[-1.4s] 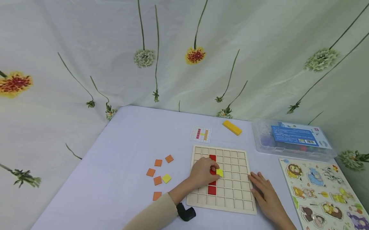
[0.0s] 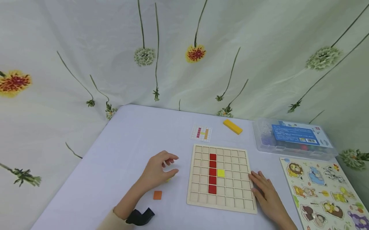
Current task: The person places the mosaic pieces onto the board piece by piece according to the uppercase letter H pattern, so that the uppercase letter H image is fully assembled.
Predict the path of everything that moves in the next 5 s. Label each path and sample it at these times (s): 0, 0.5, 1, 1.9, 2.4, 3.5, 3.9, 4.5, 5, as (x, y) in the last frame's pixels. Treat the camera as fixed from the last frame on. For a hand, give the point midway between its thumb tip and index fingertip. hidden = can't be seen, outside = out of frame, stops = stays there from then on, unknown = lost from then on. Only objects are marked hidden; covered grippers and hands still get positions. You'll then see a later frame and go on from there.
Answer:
yellow square tile: (168, 180) (168, 180) (168, 180) (169, 176) (175, 168) (226, 169) (229, 171) stops
left hand: (171, 166) (159, 174) (160, 177) (161, 177) (168, 170) (219, 169) (221, 171) stops

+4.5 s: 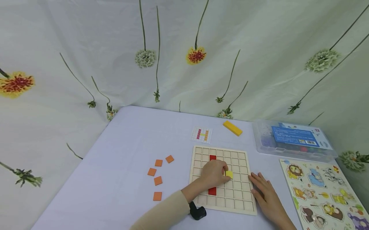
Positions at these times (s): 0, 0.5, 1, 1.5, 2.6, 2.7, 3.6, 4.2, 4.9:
orange square tile: (152, 172) (152, 172) (152, 172) (152, 172) (152, 172) (152, 172) (151, 170) (172, 156) (226, 154)
left hand: (221, 174) (221, 175) (210, 170) (157, 161) (145, 170) (145, 170) (144, 170) (165, 158) (218, 155)

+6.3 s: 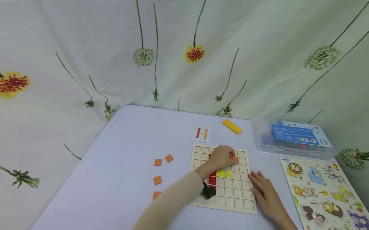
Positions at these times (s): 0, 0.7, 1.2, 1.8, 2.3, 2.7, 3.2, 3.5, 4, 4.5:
orange square tile: (158, 162) (158, 162) (158, 162) (158, 162) (158, 162) (157, 163) (157, 158) (174, 155) (221, 156) (236, 165)
left hand: (227, 159) (206, 153) (155, 155) (149, 161) (150, 162) (149, 163) (149, 158) (166, 155) (213, 156) (228, 165)

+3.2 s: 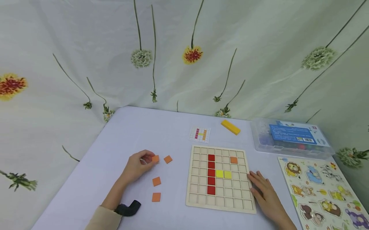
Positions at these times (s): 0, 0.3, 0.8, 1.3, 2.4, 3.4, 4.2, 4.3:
orange square tile: (156, 159) (172, 156) (220, 156) (235, 165) stops
left hand: (148, 159) (165, 156) (212, 156) (227, 166) (226, 164) (156, 182) (150, 197) (150, 197)

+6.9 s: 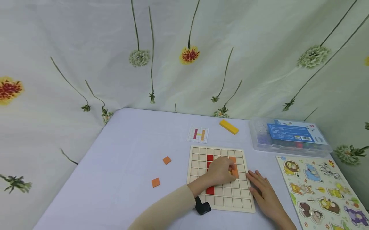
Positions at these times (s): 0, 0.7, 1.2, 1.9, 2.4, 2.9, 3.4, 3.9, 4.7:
orange square tile: (156, 182) (156, 182) (156, 182) (156, 182) (156, 182) (156, 182) (156, 182) (157, 179) (215, 176)
left hand: (227, 174) (227, 176) (224, 171) (154, 171) (147, 180) (147, 183) (147, 183) (149, 180) (206, 177)

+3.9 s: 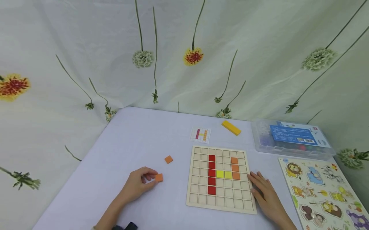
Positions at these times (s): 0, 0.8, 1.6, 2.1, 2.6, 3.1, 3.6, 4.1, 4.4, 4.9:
orange square tile: (159, 178) (216, 177) (237, 183) stops
orange square tile: (168, 159) (168, 159) (168, 159) (168, 159) (168, 159) (168, 159) (168, 159) (168, 160) (169, 160) (190, 160)
left hand: (151, 178) (207, 177) (227, 183) (228, 184) (214, 171) (166, 154) (162, 158) (162, 160) (161, 161) (182, 161)

